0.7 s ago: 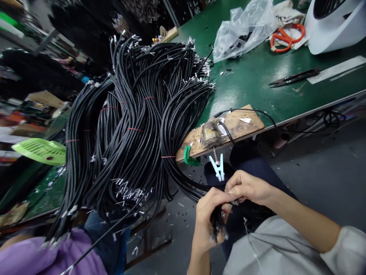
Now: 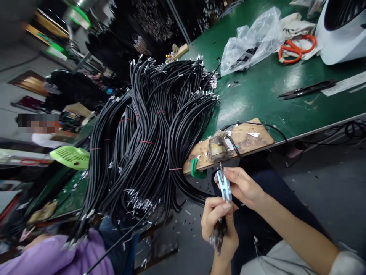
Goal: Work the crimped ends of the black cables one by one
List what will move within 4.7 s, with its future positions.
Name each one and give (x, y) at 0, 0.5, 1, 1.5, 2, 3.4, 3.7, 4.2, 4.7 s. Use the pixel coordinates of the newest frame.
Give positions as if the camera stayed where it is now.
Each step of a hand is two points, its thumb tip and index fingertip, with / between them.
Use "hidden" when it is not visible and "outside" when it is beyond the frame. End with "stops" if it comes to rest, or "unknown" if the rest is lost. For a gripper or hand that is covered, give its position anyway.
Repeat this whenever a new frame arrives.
left hand: (227, 207)/(228, 207) (229, 211)/(228, 213) (227, 223)/(221, 212) (235, 227)/(238, 229) (226, 206)/(230, 211) (229, 242)/(235, 232) (230, 234)/(234, 234) (222, 220)/(224, 220) (227, 207)/(229, 207)
right hand: (223, 169)/(218, 181) (238, 166)/(227, 180) (234, 226)/(229, 219) (229, 198)/(237, 209) (223, 172)/(220, 187) (240, 212)/(241, 212) (234, 225)/(238, 224) (229, 173)/(220, 186) (229, 166)/(218, 183)

